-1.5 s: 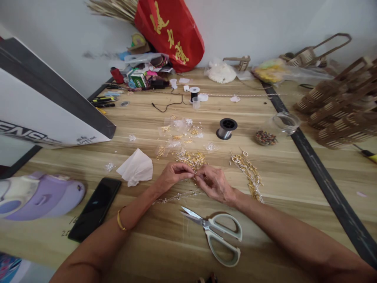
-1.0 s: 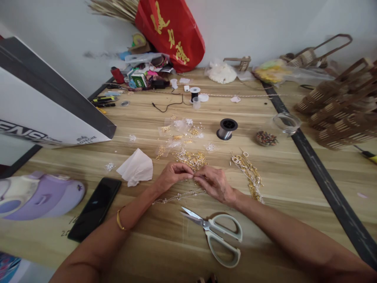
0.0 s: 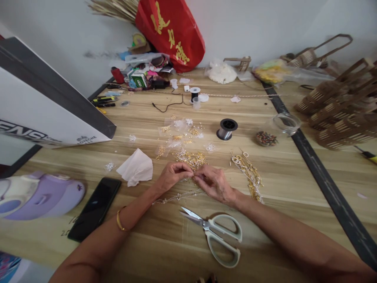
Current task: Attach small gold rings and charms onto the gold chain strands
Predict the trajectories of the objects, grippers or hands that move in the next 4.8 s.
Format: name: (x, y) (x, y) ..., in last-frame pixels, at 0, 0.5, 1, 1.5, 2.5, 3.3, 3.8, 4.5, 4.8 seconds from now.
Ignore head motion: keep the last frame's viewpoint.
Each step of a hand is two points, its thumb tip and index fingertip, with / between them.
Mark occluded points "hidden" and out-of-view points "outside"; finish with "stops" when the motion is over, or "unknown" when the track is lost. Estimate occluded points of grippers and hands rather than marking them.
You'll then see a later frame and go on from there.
thin gold chain strand: (194, 175) (198, 175) (195, 173) (194, 175) (194, 176) (197, 171) (197, 168) stops
left hand: (194, 175)/(192, 175) (194, 174)/(191, 174) (193, 173)/(191, 173) (193, 175)/(192, 175) (193, 175)/(192, 176) (178, 168)/(179, 169) (189, 174)/(191, 175) stops
right hand: (196, 179)/(195, 179) (207, 168)/(201, 168) (198, 176)/(196, 172) (196, 178)/(194, 178) (197, 177)/(195, 177) (200, 172)/(198, 173) stops

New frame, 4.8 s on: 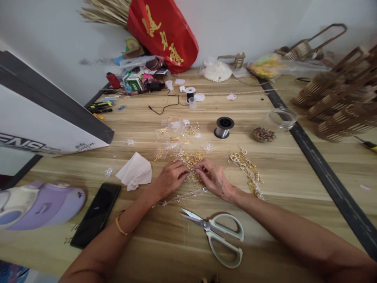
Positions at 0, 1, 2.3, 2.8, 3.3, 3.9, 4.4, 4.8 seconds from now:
right hand: (198, 171)/(196, 172) (199, 175)/(196, 176) (196, 177)/(194, 178) stops

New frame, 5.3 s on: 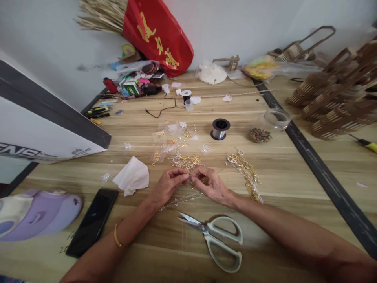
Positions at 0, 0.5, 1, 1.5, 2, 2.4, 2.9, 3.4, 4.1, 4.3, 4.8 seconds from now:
left hand: (190, 177)/(189, 177) (189, 176)/(188, 177) (189, 176)/(188, 177) (190, 177)/(189, 177) (188, 177)/(188, 176) (189, 178)/(189, 176) (188, 176)/(189, 176) (188, 176)/(188, 177) (187, 176)/(187, 177) (187, 176)/(186, 177) (183, 172)/(182, 173)
right hand: (193, 179)/(192, 182) (192, 180)/(192, 183) (192, 180)/(192, 183) (192, 180)/(193, 183) (192, 179)/(192, 182) (191, 179)/(192, 182) (191, 178)/(190, 181) (193, 174)/(189, 175) (189, 180)/(188, 179) (190, 177)/(189, 179) (192, 173)/(192, 174)

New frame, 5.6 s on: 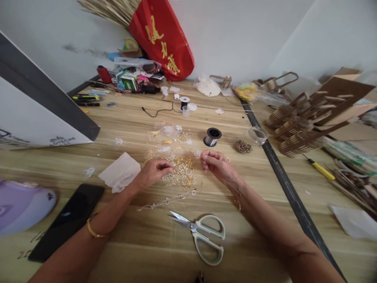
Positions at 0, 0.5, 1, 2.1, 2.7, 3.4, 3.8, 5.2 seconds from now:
thin gold chain strand: (197, 162) (178, 193) (179, 191) (179, 189) (180, 189) (180, 189) (179, 191) (178, 192)
left hand: (174, 170)/(174, 170) (174, 170)/(175, 171) (168, 169)/(170, 169) (170, 173)/(169, 176) (168, 172)/(169, 173) (167, 173)/(168, 175) (167, 172)/(168, 173) (177, 176)/(176, 180)
right hand: (203, 157)/(204, 161) (179, 198)/(177, 198) (180, 196)/(178, 196) (181, 193)/(179, 192) (181, 192)/(179, 191) (181, 192)/(179, 191) (181, 195)/(178, 193) (180, 196)/(179, 196)

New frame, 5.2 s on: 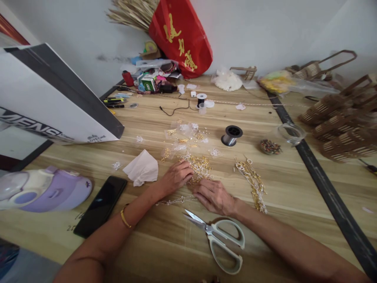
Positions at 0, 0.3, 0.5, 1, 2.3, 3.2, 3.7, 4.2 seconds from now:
thin gold chain strand: (194, 191) (197, 184) (202, 180) (203, 178) stops
left hand: (192, 175)/(192, 179) (195, 173)/(195, 174) (198, 173)/(197, 174) (200, 173)/(198, 175) (201, 174)/(199, 176) (202, 175)/(201, 176) (203, 177)/(202, 178) (204, 178)/(202, 177)
right hand: (195, 196)/(194, 195) (200, 188)/(199, 189) (205, 182)/(204, 184) (207, 181)/(206, 182) (205, 180)/(204, 181) stops

